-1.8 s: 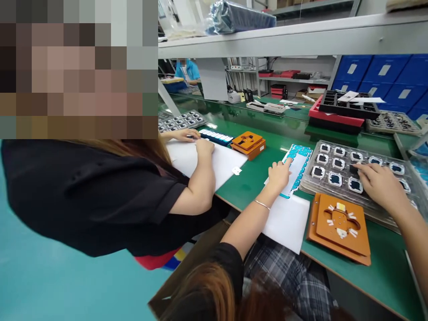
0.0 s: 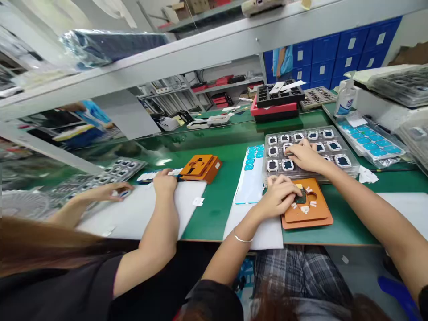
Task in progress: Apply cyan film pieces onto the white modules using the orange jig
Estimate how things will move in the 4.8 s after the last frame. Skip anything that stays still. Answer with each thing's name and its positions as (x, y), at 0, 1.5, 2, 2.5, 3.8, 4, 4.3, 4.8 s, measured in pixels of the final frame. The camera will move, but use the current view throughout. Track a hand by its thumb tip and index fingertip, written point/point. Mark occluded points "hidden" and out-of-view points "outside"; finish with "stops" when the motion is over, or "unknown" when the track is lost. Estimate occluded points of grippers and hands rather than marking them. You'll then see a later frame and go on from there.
white square module: (288, 150) (310, 189) (311, 189) (313, 188) (302, 196) (306, 198) (308, 197) (301, 192)
cyan film piece: hidden (302, 202) (306, 200) hidden (301, 196) (304, 197) (307, 195) (301, 192)
left hand: (292, 194)/(299, 198) (304, 217)/(305, 204) (305, 215)/(308, 205) (306, 212)/(300, 200) (306, 208)/(299, 189) (311, 218)/(309, 185) (306, 210)/(303, 180) (303, 197)/(301, 181)
right hand: (291, 156)/(285, 155) (317, 194)/(312, 188) unknown

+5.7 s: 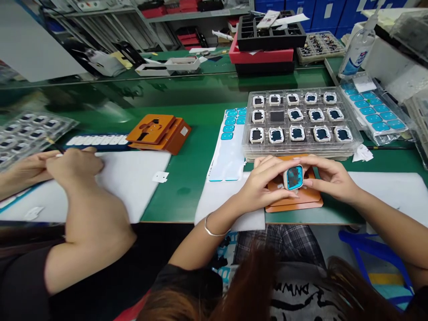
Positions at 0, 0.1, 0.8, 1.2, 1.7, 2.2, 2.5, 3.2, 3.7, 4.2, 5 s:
white square module: (294, 177) (294, 179) (295, 185) (293, 184) (291, 185) (293, 185) (292, 188) stops
cyan film piece: (295, 177) (295, 179) (295, 186) (294, 183) (293, 183) (301, 175) (303, 170) (314, 167) (327, 165) (334, 164) (340, 162)
left hand: (301, 201)/(305, 163) (301, 200)/(305, 166) (296, 188)/(303, 179) (299, 206)/(298, 175) (298, 203)/(298, 177) (300, 202)/(303, 169) (300, 204)/(303, 171) stops
right hand: (303, 181)/(294, 162) (302, 181)/(294, 164) (298, 186)/(291, 170) (298, 192)/(290, 162) (296, 195)/(290, 161) (310, 175)/(307, 176) (314, 169)/(310, 172) (325, 162)/(324, 167) (340, 156)/(337, 165) (347, 154)/(346, 167) (350, 151)/(352, 164)

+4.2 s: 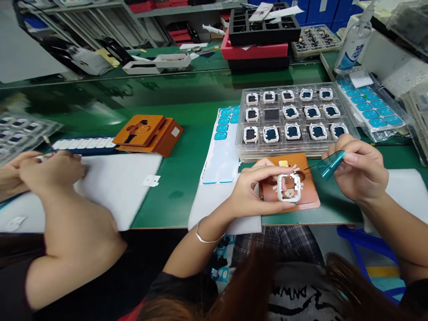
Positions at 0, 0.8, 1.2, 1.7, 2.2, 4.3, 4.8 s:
white square module: (289, 188) (289, 188) (288, 188) (288, 188) (288, 188) (271, 170) (271, 170)
cyan film piece: (330, 164) (337, 162) (341, 162) (345, 160) (350, 158) hidden hidden
right hand: (344, 153)/(343, 167) (347, 151)/(350, 164) (350, 151)/(355, 164) (355, 150)/(360, 164) (360, 147)/(366, 164) unknown

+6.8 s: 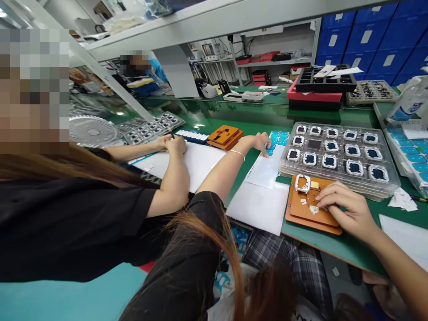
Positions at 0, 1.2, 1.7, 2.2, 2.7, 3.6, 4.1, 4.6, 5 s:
white square module: (302, 184) (302, 182) (303, 184) (308, 189) (327, 191) (318, 195) (314, 196) stops
left hand: (269, 160)/(268, 151) (312, 208)/(319, 172) (307, 195)/(311, 173) (312, 203)/(314, 179) (311, 203)/(315, 186) (313, 211)/(312, 184) (313, 209)/(313, 185) (312, 207)/(313, 186) (311, 208)/(309, 191)
right hand: (329, 201)/(319, 210) (326, 197)/(317, 198) (325, 200)/(316, 202) (325, 199)/(318, 194) (326, 198)/(324, 190) (323, 203)/(319, 192) (318, 204)/(315, 194) (318, 204)/(314, 194) (317, 205)/(316, 198)

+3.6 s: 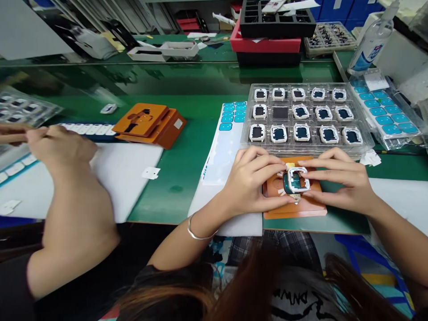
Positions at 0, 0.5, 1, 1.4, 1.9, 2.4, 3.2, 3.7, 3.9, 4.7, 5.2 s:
white square module: (298, 180) (293, 182) (293, 181) (293, 182) (303, 185) (326, 167) (341, 148) (360, 140) (338, 108) hidden hidden
cyan film piece: (292, 183) (292, 183) (293, 182) (293, 183) (301, 185) (327, 167) (342, 148) (360, 139) (337, 107) hidden hidden
left hand: (296, 203)/(289, 170) (295, 199)/(290, 170) (294, 197)/(290, 170) (293, 197)/(286, 176) (304, 222)/(315, 162) (301, 202)/(314, 166) (294, 193)/(307, 172) (221, 121)/(212, 113) (231, 129)/(216, 122) (231, 132)/(232, 122) (233, 134)/(220, 117)
right hand: (306, 190)/(300, 178) (300, 191)/(295, 182) (300, 191)/(294, 182) (298, 192)/(296, 186) (302, 200)/(309, 167) (341, 177)/(319, 154) (356, 134)/(324, 145) (378, 127)/(341, 132) (353, 94)/(321, 106) (269, 127)/(262, 124) (257, 140)/(254, 137)

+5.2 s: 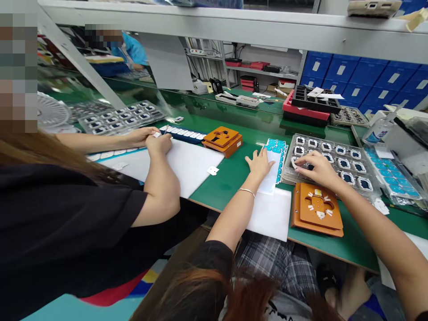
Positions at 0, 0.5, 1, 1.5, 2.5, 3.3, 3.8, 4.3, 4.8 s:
white square module: (296, 162) (340, 178) (333, 190) (330, 195) (319, 200) (318, 202) (331, 200) (333, 196) (336, 199)
cyan film piece: hidden (316, 193) (319, 203) (320, 204) (319, 201) (318, 203) (329, 200) (331, 196) (334, 199)
left hand: (273, 160)/(268, 148) (310, 190)/(312, 194) (313, 210)/(317, 205) (316, 214)/(320, 207) (319, 215)/(317, 192) (320, 214)/(315, 196) (327, 215)/(336, 186) (323, 202)/(327, 196) (281, 149)/(277, 144)
right hand: (297, 167)/(294, 165) (345, 184)/(347, 172) (338, 195)/(334, 195) (331, 206)/(330, 203) (324, 208)/(323, 205) (324, 209)/(324, 207) (333, 213)/(332, 192) (338, 204)/(328, 188) (347, 211)/(334, 193)

